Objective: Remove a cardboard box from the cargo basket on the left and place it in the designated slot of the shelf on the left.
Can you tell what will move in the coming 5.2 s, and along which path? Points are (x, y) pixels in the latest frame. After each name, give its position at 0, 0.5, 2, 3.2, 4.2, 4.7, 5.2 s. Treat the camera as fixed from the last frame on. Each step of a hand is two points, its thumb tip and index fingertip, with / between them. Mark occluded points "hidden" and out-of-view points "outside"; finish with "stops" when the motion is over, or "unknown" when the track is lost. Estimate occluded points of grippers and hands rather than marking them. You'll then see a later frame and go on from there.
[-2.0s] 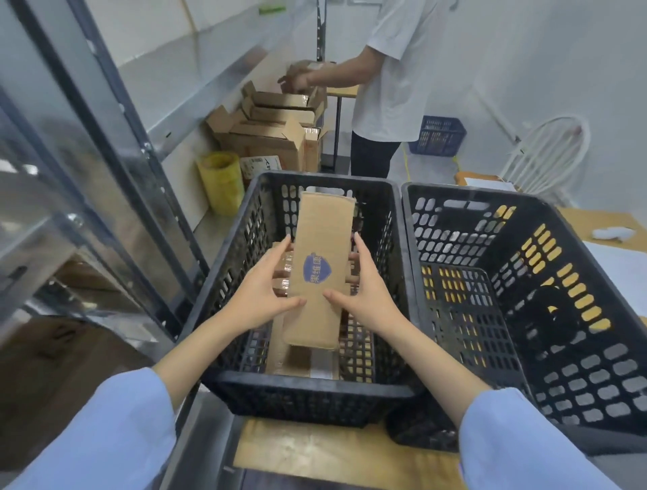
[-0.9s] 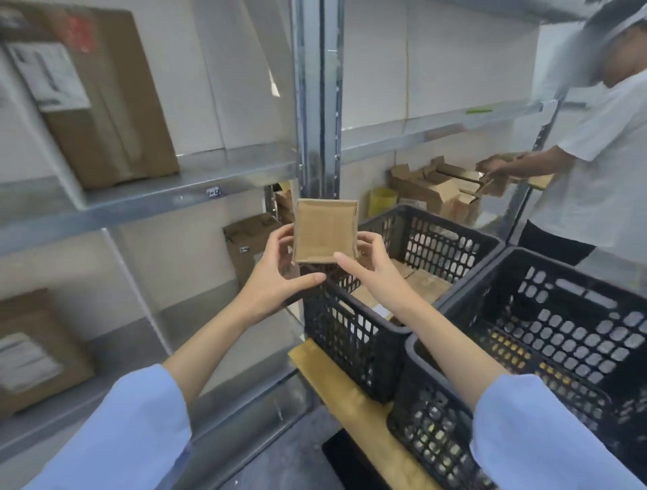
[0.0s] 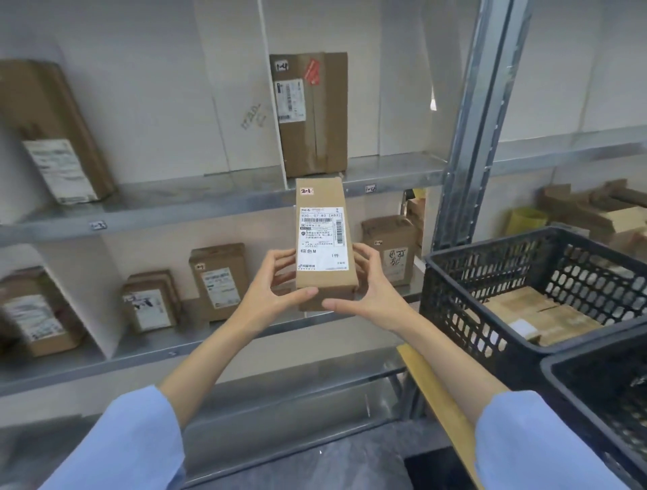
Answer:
tall narrow cardboard box with blue logo: (323, 240) (183, 281) (313, 260) outside outside outside outside
left hand: (319, 291)/(299, 256) (194, 354)/(168, 287) (309, 301)/(291, 263) outside outside outside outside
right hand: (325, 304)/(349, 245) (203, 359)/(248, 275) (316, 289)/(328, 258) outside outside outside outside

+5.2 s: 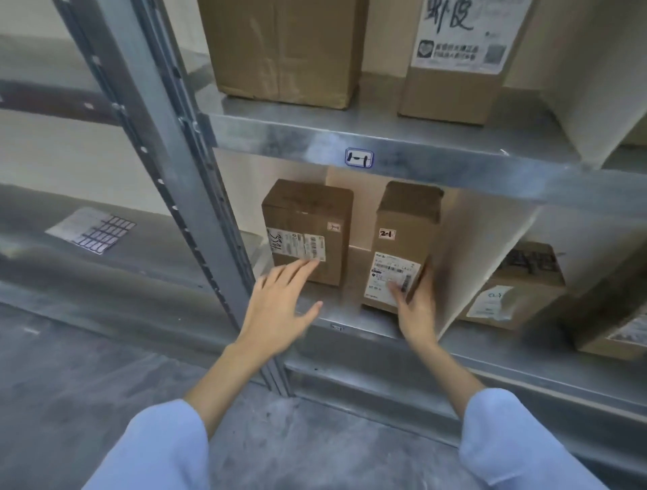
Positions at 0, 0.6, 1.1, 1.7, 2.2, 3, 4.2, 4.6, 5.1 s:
left hand: (321, 298)/(315, 256) (330, 307)/(327, 263) (470, 398)/(449, 326) outside unknown
right hand: (390, 279)/(422, 254) (392, 287)/(418, 259) (471, 379)/(496, 329) outside unknown

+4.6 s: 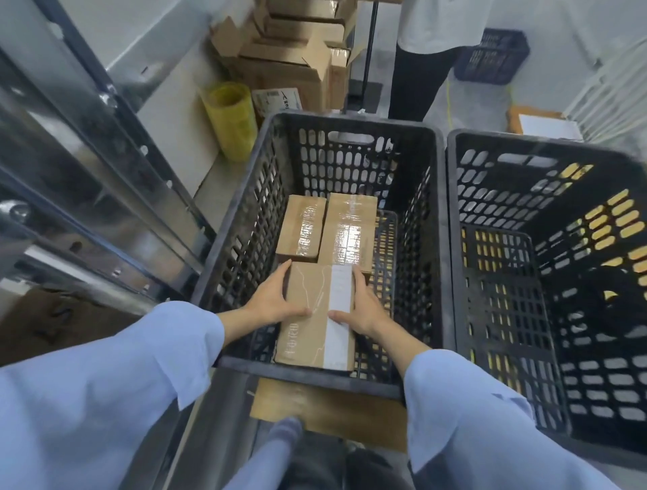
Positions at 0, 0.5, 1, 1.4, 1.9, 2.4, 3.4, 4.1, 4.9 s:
cardboard box with white tape stripe: (316, 315) (320, 295) (325, 275) (329, 241) (405, 288) outside hidden hidden hidden
left hand: (313, 315)/(288, 261) (315, 287)/(294, 236) (313, 268)/(293, 213) (316, 261)/(268, 193) (374, 327)/(281, 266) unknown
right hand: (329, 315)/(355, 264) (331, 287)/(358, 244) (335, 267)/(370, 228) (335, 241)/(386, 191) (417, 284)/(442, 193) outside unknown

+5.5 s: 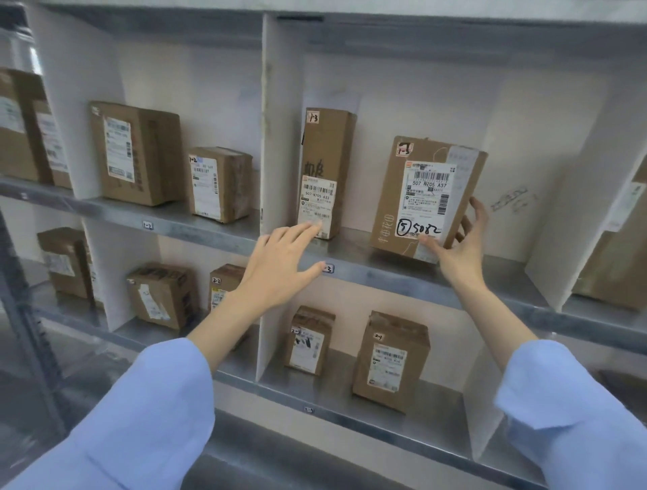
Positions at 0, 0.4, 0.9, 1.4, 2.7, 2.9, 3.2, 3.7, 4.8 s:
left hand: (323, 258)/(318, 219) (328, 260)/(321, 225) (330, 278)/(326, 239) (459, 389)/(455, 322) outside outside outside outside outside
right hand: (420, 240)/(466, 199) (422, 246)/(461, 209) (438, 265)/(471, 239) (556, 418)/(614, 372) outside outside outside outside outside

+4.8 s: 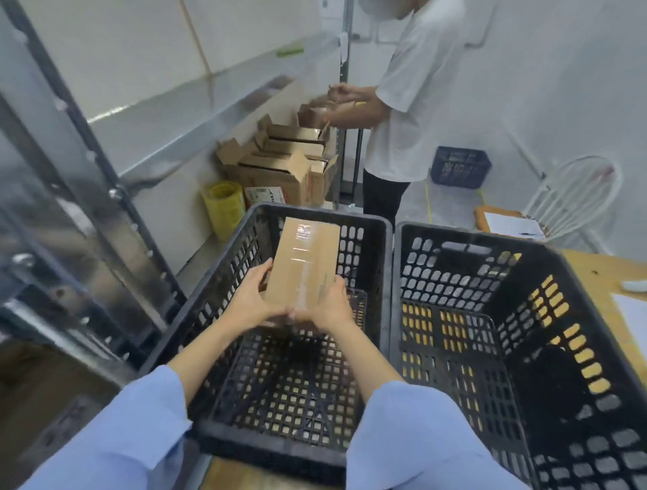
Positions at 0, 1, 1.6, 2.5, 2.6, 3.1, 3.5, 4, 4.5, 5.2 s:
cardboard box with clear tape, marked 2-4: (303, 268) (198, 484) hidden hidden hidden hidden hidden hidden hidden outside
left hand: (302, 312)/(272, 260) outside unknown
right hand: (287, 313)/(328, 276) (227, 489)/(264, 375) unknown

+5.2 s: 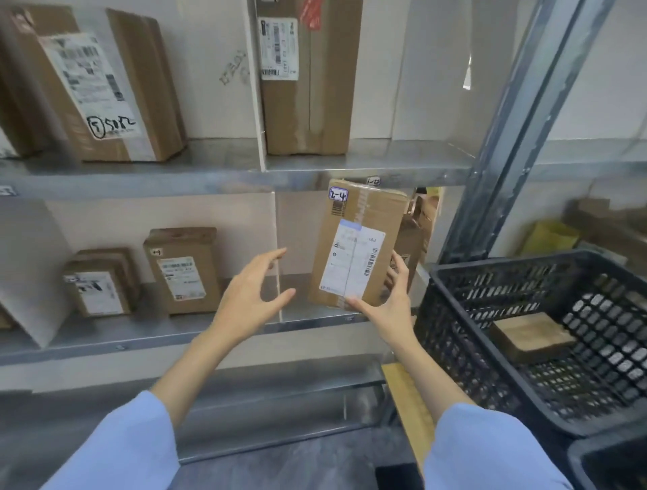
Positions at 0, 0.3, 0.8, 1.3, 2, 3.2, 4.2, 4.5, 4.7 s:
cardboard box with clear tape, marked 2-4: (358, 245) (338, 255) (311, 263) (309, 259) (308, 242) hidden hidden hidden hidden
small cardboard box with clear tape: (532, 336) (532, 336) (532, 336) (532, 336) (532, 336) (537, 326) (530, 338) (539, 330) (548, 324)
left hand: (294, 286)/(285, 249) (266, 306)/(258, 279) (268, 307)/(259, 282) (272, 315)/(267, 290) (376, 269)/(378, 242) (527, 328)/(530, 302) (514, 347)/(517, 320) (524, 338)/(528, 315) (535, 333)/(534, 305)
right hand: (345, 299)/(388, 251) (330, 302)/(363, 261) (312, 298)/(335, 263) (311, 293)/(334, 261) (388, 258)/(409, 237) (515, 329)/(564, 336) (506, 348)/(556, 344) (510, 332)/(563, 338) (517, 333)/(572, 336)

